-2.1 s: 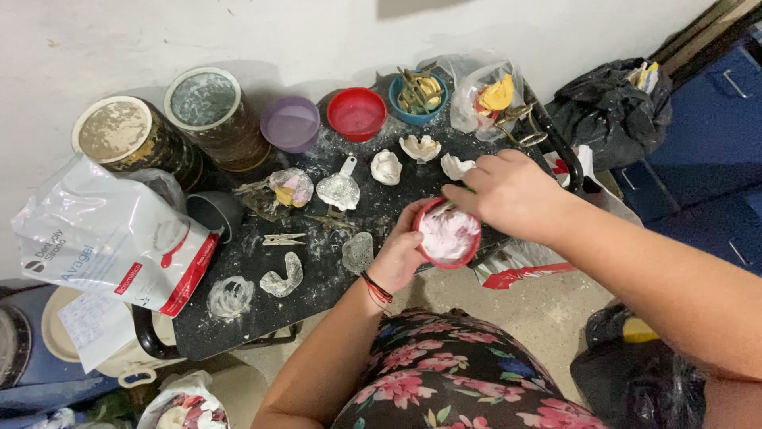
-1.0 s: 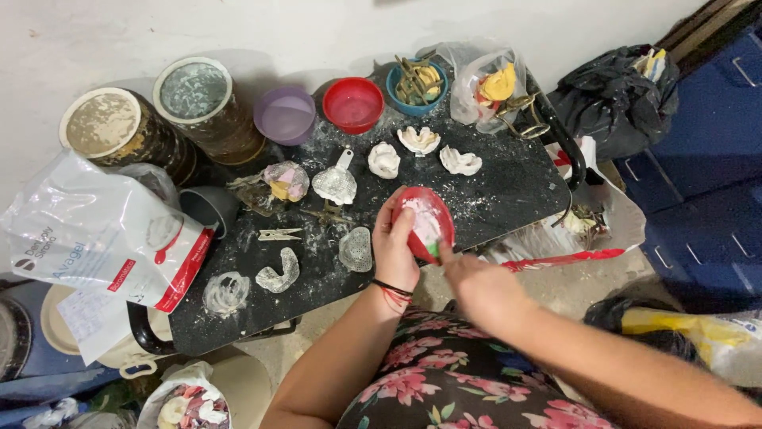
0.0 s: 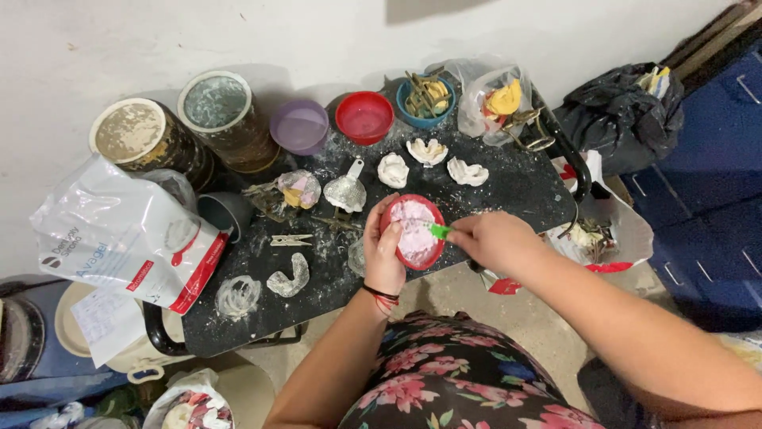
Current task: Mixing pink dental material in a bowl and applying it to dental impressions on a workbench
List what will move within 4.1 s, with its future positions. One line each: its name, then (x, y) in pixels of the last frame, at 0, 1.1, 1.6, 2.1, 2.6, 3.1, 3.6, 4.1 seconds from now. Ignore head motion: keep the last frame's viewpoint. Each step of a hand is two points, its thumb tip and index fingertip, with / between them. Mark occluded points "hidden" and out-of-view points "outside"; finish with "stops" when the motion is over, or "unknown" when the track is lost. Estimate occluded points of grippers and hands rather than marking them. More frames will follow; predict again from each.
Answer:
red rubber mixing bowl: (413, 232) (404, 230) (411, 225) (408, 223) (421, 231) (446, 245) (410, 229) (419, 216)
green plastic spatula: (438, 230) (423, 265) (423, 242) (424, 241) (446, 224) (469, 207) (430, 261) (434, 230)
left hand: (403, 224)/(398, 198) (390, 222)/(373, 205) (395, 211)/(386, 197) (405, 220)/(390, 187) (421, 227)/(411, 192) (412, 243)/(426, 213) (391, 230)/(376, 203) (404, 199)/(389, 187)
right hand: (449, 240)/(453, 232) (425, 274)/(419, 278) (447, 268)/(429, 246) (440, 260)/(427, 238) (468, 230)/(461, 226) (471, 214)/(467, 206) (432, 273)/(422, 261) (458, 259)/(438, 232)

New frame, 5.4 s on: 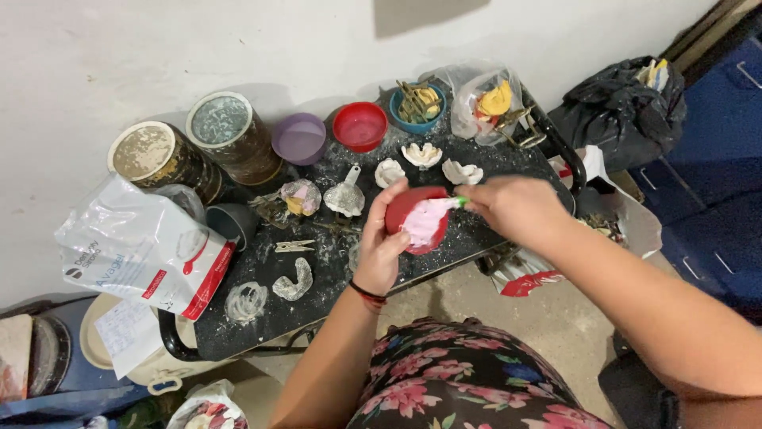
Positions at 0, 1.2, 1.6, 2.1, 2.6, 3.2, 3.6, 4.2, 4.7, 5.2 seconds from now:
red rubber mixing bowl: (418, 219) (415, 208) (419, 215) (415, 214) (438, 209) (415, 211) (442, 217) (471, 210) (496, 200) (504, 196)
green plastic spatula: (460, 201) (434, 220) (437, 205) (457, 201) (462, 183) (433, 248) (466, 214) (486, 220) (525, 195) (513, 164)
left hand: (413, 234)/(409, 184) (395, 196)/(390, 185) (396, 198)/(406, 176) (409, 209)/(404, 178) (426, 247)/(420, 180) (390, 214)/(380, 191) (413, 201)/(422, 191) (449, 193)/(449, 183) (481, 183)/(474, 173) (495, 212)/(472, 168)
right hand: (471, 204)/(461, 197) (458, 239)/(441, 220) (471, 214)/(451, 204) (461, 207)/(457, 200) (492, 177)/(476, 171) (438, 258)/(427, 255) (496, 222)/(477, 211) (503, 224)/(498, 229) (556, 188)/(540, 180) (538, 156)/(519, 153)

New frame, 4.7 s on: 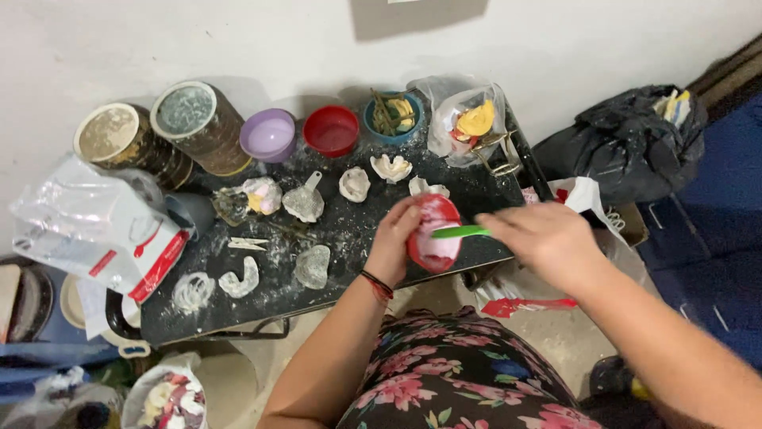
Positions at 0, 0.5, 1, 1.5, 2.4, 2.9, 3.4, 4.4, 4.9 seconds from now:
red rubber mixing bowl: (433, 232) (434, 232) (343, 228) (336, 231) (364, 235) (380, 235) (366, 230) (346, 242) (346, 242)
green plastic spatula: (464, 231) (450, 200) (389, 216) (347, 236) (391, 222) (439, 212) (397, 282) (423, 244) (383, 240)
metal dental impression tray: (312, 267) (312, 267) (312, 267) (312, 267) (312, 267) (312, 267) (312, 267) (320, 266) (335, 250)
left hand: (422, 212)/(425, 199) (422, 248)/(419, 194) (344, 226)/(353, 188) (337, 212)/(360, 187) (374, 220)/(384, 194) (387, 223)/(395, 191) (345, 215)/(367, 194) (320, 296)/(310, 239) (345, 275)/(323, 210)
right hand: (497, 230)/(482, 219) (476, 195)/(458, 189) (423, 230)/(413, 221) (372, 265)/(366, 254) (425, 254)/(412, 233) (471, 226)/(458, 206) (404, 289)/(393, 283) (427, 254)/(423, 265) (388, 249)/(376, 224)

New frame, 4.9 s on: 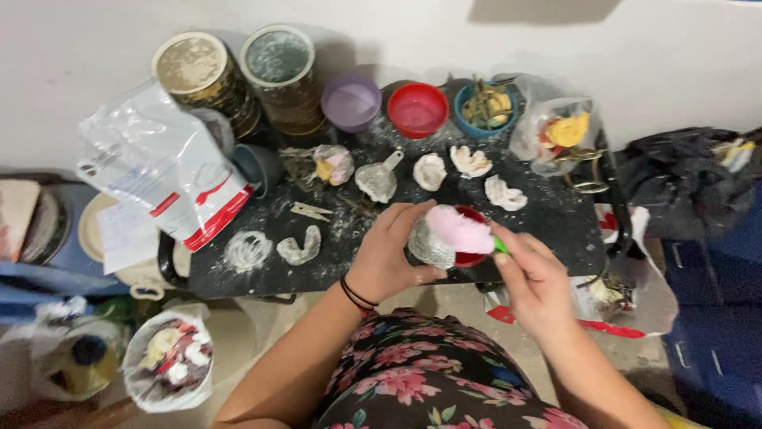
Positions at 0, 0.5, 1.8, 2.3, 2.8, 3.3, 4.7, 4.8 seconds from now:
green plastic spatula: (497, 244) (499, 240) (508, 250) (524, 264) (517, 258) (499, 224) (482, 253) (488, 249)
metal dental impression tray: (431, 242) (474, 228) (477, 239) (470, 232) (464, 231) (468, 223) (451, 204) (439, 199)
left hand: (442, 270)/(433, 200) (487, 278)/(472, 192) (483, 278)/(473, 207) (479, 282)/(466, 201) (468, 278)/(464, 205) (477, 269)/(468, 201) (469, 248)/(446, 188) (458, 243)/(432, 181)
right hand: (499, 254)/(493, 226) (500, 270)/(508, 245) (524, 294)/(530, 262) (564, 286)/(540, 274) (548, 284)/(533, 264) (512, 272)/(514, 243) (492, 280)/(490, 253) (495, 285)/(497, 256)

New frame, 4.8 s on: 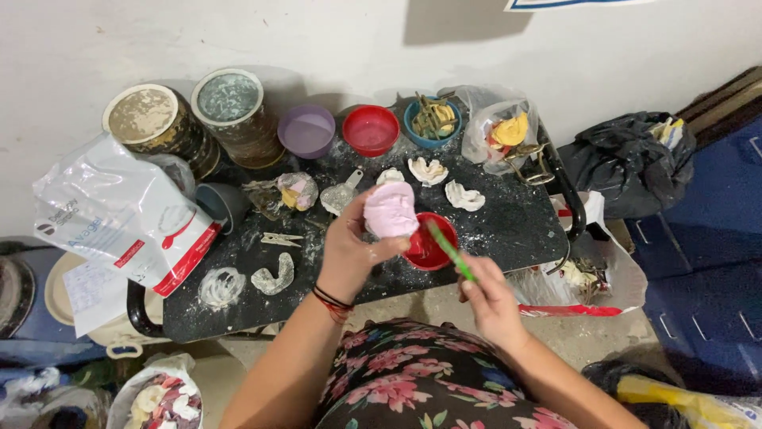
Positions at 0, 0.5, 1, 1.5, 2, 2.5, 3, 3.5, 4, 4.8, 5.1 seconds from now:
red rubber mixing bowl: (429, 242) (429, 242) (429, 242) (429, 242) (429, 242) (440, 242) (441, 240) (447, 244) (426, 243) stops
green plastic spatula: (451, 251) (440, 240) (433, 235) (433, 233) (444, 243) (447, 252) (500, 270) (463, 255) (496, 250) (458, 229) (433, 239)
metal dental impression tray: (391, 210) (334, 262) stops
left hand: (413, 248)/(385, 194) (352, 289)/(318, 245) (349, 291)/(327, 246) (416, 289)/(393, 230) (435, 294)/(423, 229) (453, 277)/(444, 203) (448, 264)/(442, 203) (450, 261)/(448, 201) (476, 293)/(439, 191) (396, 216)/(358, 166) (370, 215)/(359, 190)
right hand: (463, 285)/(460, 257) (464, 248)/(457, 239) (455, 236)/(452, 210) (444, 245)/(449, 229) (450, 259)/(460, 256) (468, 269)/(452, 255) (534, 296)/(520, 277) (476, 257)/(477, 268) (515, 274)/(505, 270) (474, 237)/(470, 229) (456, 228)/(437, 218)

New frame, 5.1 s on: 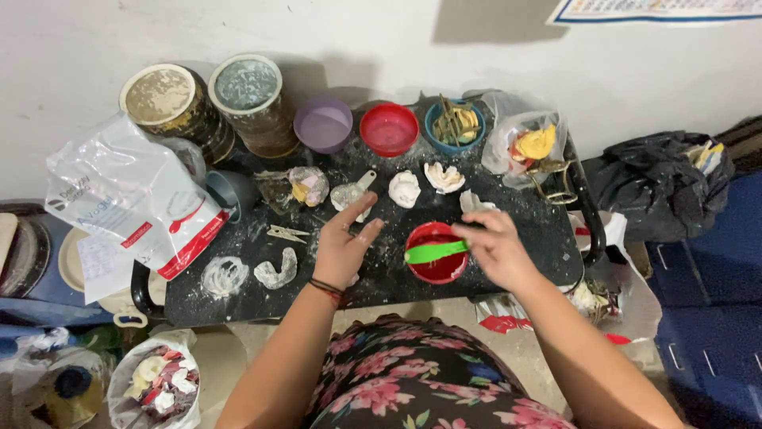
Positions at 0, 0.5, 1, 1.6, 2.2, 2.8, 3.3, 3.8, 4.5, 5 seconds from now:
brass articulator with green dental cast: (455, 123) (447, 119) (458, 97) (459, 88) (437, 106) (390, 125) (387, 148) (415, 175) (454, 230) (451, 239)
brass articulator with yellow and green cast: hidden hidden (472, 123) (470, 122) (471, 110) (452, 126) (457, 118) stops
left hand: (380, 220)/(372, 193) (399, 199)/(395, 180) (465, 106)/(444, 90) (481, 86)/(445, 89) (445, 115)/(437, 103) (396, 101)/(393, 107) (419, 125)/(403, 141) (336, 124)/(341, 142) (346, 292)/(326, 245) (347, 294)/(326, 243)
right hand: (469, 242)/(450, 229) (443, 131)/(457, 135) (469, 77)/(475, 85) (494, 67)/(474, 71) (474, 71)/(476, 85) (466, 95)/(465, 101) (416, 124)/(414, 119) (434, 179)/(427, 175) (473, 248)/(459, 223) (463, 260)/(464, 224)

